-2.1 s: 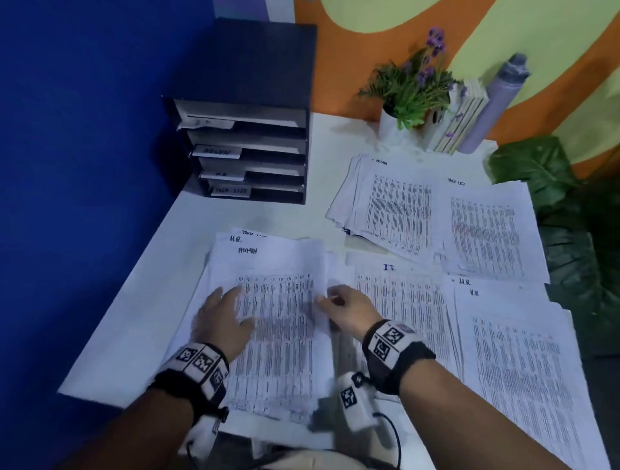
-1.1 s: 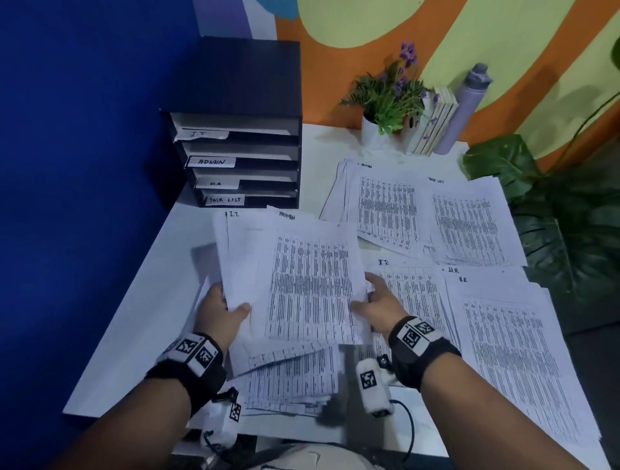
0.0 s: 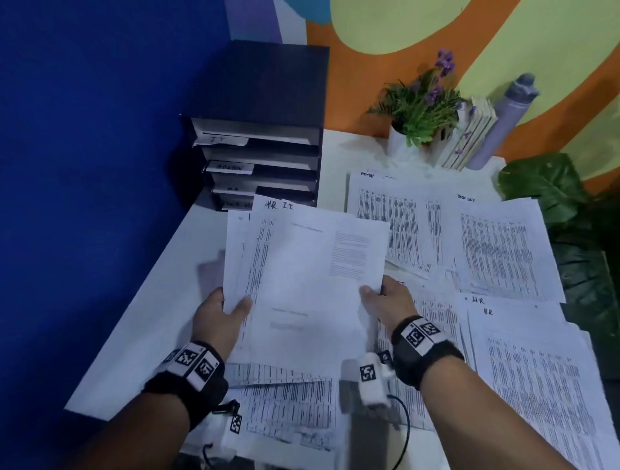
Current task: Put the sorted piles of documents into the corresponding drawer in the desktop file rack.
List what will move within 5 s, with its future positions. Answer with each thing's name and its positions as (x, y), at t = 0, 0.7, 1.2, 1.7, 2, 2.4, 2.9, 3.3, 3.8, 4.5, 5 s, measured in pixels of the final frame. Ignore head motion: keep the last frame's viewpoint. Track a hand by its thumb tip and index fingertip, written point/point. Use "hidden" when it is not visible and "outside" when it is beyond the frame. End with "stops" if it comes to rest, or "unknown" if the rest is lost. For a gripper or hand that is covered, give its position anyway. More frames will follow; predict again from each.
I.T. sheet with sparse text: (315, 289) (400, 348) (410, 349) (424, 350) stops
H.R. table sheets with corner label: (250, 266) (250, 281) (351, 301) (538, 383) (563, 403) (547, 400) (547, 400) (547, 400) (547, 400) (547, 400) hidden
H.R. table sheets: hidden hidden (278, 329) (278, 329) (278, 329) (282, 340) (273, 341) (299, 327) (322, 340) (314, 333) (458, 351)
left hand: (247, 296)/(244, 292) (201, 294)/(201, 285) (294, 309)/(299, 288) (301, 329)/(280, 291) (295, 341)/(275, 301) (272, 354)/(254, 310) (237, 351)/(225, 324) (242, 315)/(236, 303) (235, 320)/(233, 306) (265, 310)/(266, 300) (315, 293)/(315, 286)
right hand: (361, 288)/(362, 289) (446, 347)/(451, 331) (409, 305)/(414, 283) (611, 406)/(612, 402) (509, 357)/(510, 334) (320, 351)/(333, 358) (302, 341)/(315, 338) (341, 337)/(341, 337) (368, 322)/(390, 309) (356, 309)/(365, 299) (519, 340)/(520, 336)

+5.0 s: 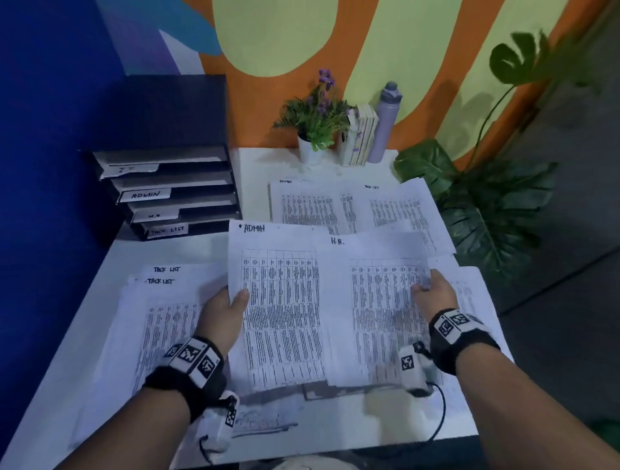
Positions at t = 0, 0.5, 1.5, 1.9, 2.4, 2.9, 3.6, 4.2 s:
H.R. table sheets: (380, 308) (432, 323) (460, 319) stops
Admin table sheet: (279, 305) (326, 303) (324, 216) stops
Task List table sheets: (160, 334) (160, 334) (160, 334) (218, 338) (240, 325) (248, 312) (261, 303) (274, 240)
blank I.T. sheets: hidden hidden hidden hidden (160, 311) (157, 313) (179, 312) (198, 230)
left hand: (244, 288)/(246, 283) (289, 291)/(283, 280) (144, 353)/(112, 334) (164, 352)/(158, 332) (178, 344)/(169, 327) (173, 334)/(161, 318) (186, 323)/(180, 326) (217, 259)/(211, 253)
right hand: (420, 286)/(421, 283) (451, 288)/(458, 268) (332, 248)/(330, 228) (248, 313)/(261, 309) (290, 319)/(301, 325) (296, 308)/(303, 312) (310, 301)/(316, 309) (345, 270)/(340, 260)

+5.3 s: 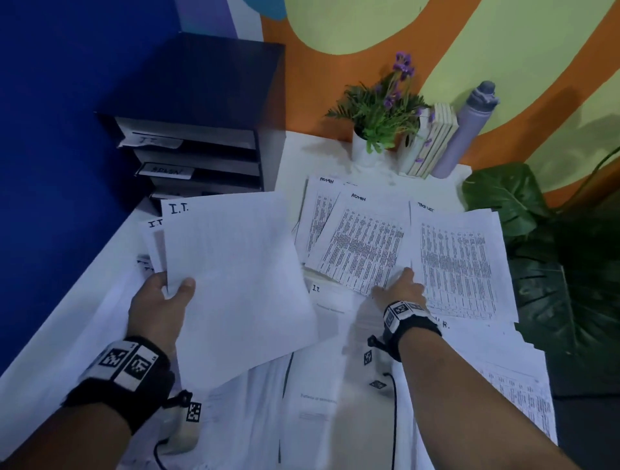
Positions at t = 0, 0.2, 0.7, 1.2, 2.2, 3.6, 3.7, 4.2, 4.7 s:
blank I.T. sheets: (237, 286) (229, 290) (212, 299) (284, 336) (309, 408) stops
I.T. text sheets: hidden hidden hidden (156, 324) (148, 377) (208, 397) (193, 399) (202, 390) (193, 382)
left hand: (189, 275)/(186, 276) (182, 281)/(179, 278) (175, 288)/(174, 283) (236, 294)/(226, 256) (105, 356)/(106, 319) (157, 380)/(131, 328) (157, 389)/(149, 329) (148, 353)/(153, 341) (160, 332)/(179, 325)
right hand: (376, 290)/(405, 273) (387, 291)/(404, 283) (388, 268)/(404, 268) (355, 307)/(366, 284) (206, 388)/(241, 331) (287, 375)/(288, 359) (271, 371)/(276, 361) (282, 357)/(283, 356) (287, 346)/(295, 332)

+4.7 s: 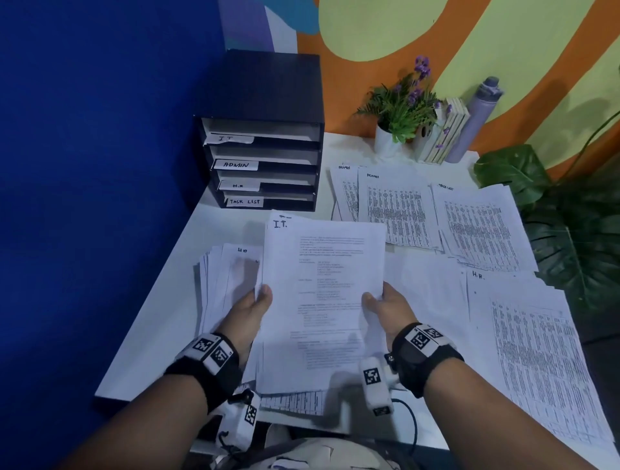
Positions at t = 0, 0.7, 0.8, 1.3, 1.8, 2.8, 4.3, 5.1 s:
I.T. text sheets: (322, 305) (414, 315) (413, 315) (433, 307) stops
bunch of Admin table sheets: hidden (280, 331) (282, 333) (291, 320) (302, 309) (338, 325) (408, 222) (421, 206)
H.R. table sheets: hidden hidden hidden hidden hidden (246, 313) (300, 269) (365, 228)
left hand: (271, 283)/(279, 281) (253, 333)/(222, 301) (239, 319)/(232, 310) (244, 304)/(229, 297) (223, 299)/(220, 292) (229, 326)/(199, 289) (272, 278)/(268, 258) (341, 249)/(335, 219)
right hand: (362, 296)/(364, 287) (449, 304)/(462, 277) (426, 290)/(434, 264) (336, 281)/(335, 296) (354, 299)/(361, 304) (390, 304)/(398, 290) (449, 255)/(448, 229) (389, 240)/(388, 236)

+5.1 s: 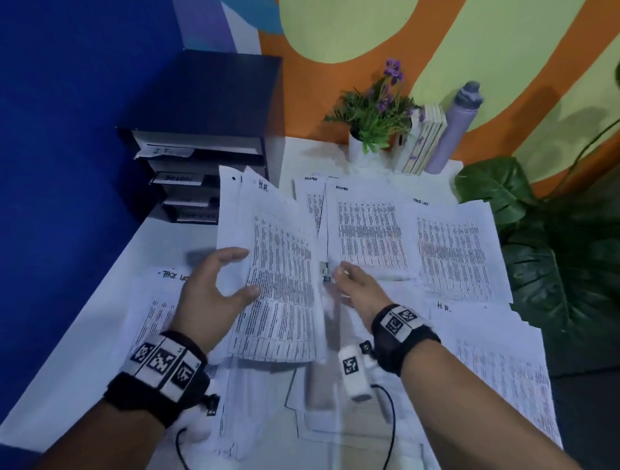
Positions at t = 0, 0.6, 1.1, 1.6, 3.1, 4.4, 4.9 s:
I.T. text sheets: (349, 407) (349, 407) (349, 407) (374, 386) (381, 413) (329, 375) (329, 375)
H.R. table sheets: (274, 271) (339, 324) (484, 386) (497, 392) stops
Task List table sheets: (160, 315) (160, 315) (160, 315) (160, 315) (160, 315) (160, 315) (108, 430)
left hand: (260, 288)/(249, 255) (278, 313)/(286, 282) (334, 359)/(314, 309) (298, 376)/(308, 323) (300, 354)/(289, 324) (220, 334)/(205, 301) (211, 384)/(207, 343)
right hand: (332, 270)/(339, 262) (384, 327)/(389, 324) (552, 389)/(550, 369) (405, 341)/(405, 323) (422, 362)/(414, 348) (329, 327)/(324, 316) (241, 344)/(257, 340)

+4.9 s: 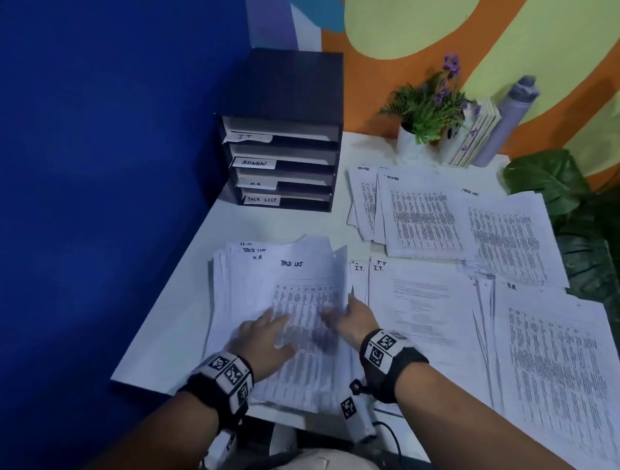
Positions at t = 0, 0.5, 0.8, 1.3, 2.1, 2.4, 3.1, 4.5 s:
Task List table sheets: (300, 329) (318, 318) (320, 322) (337, 277) (381, 261) (400, 239) (539, 230) (528, 239)
H.R. table sheet: hidden hidden hidden (267, 232) (313, 234) (326, 213) (422, 263) (577, 370)
left hand: (298, 341)/(287, 308) (255, 304)/(249, 300) (272, 305)/(270, 310) (284, 280)/(274, 269) (321, 267)/(313, 255) (333, 253)/(326, 246) (375, 266)/(369, 253) (291, 300)/(273, 288)
right hand: (322, 308)/(333, 307) (353, 307)/(358, 311) (358, 309)/(361, 318) (376, 291)/(378, 277) (427, 264)/(429, 263) (461, 278)/(457, 269) (556, 262)/(557, 242) (391, 301)/(388, 293)

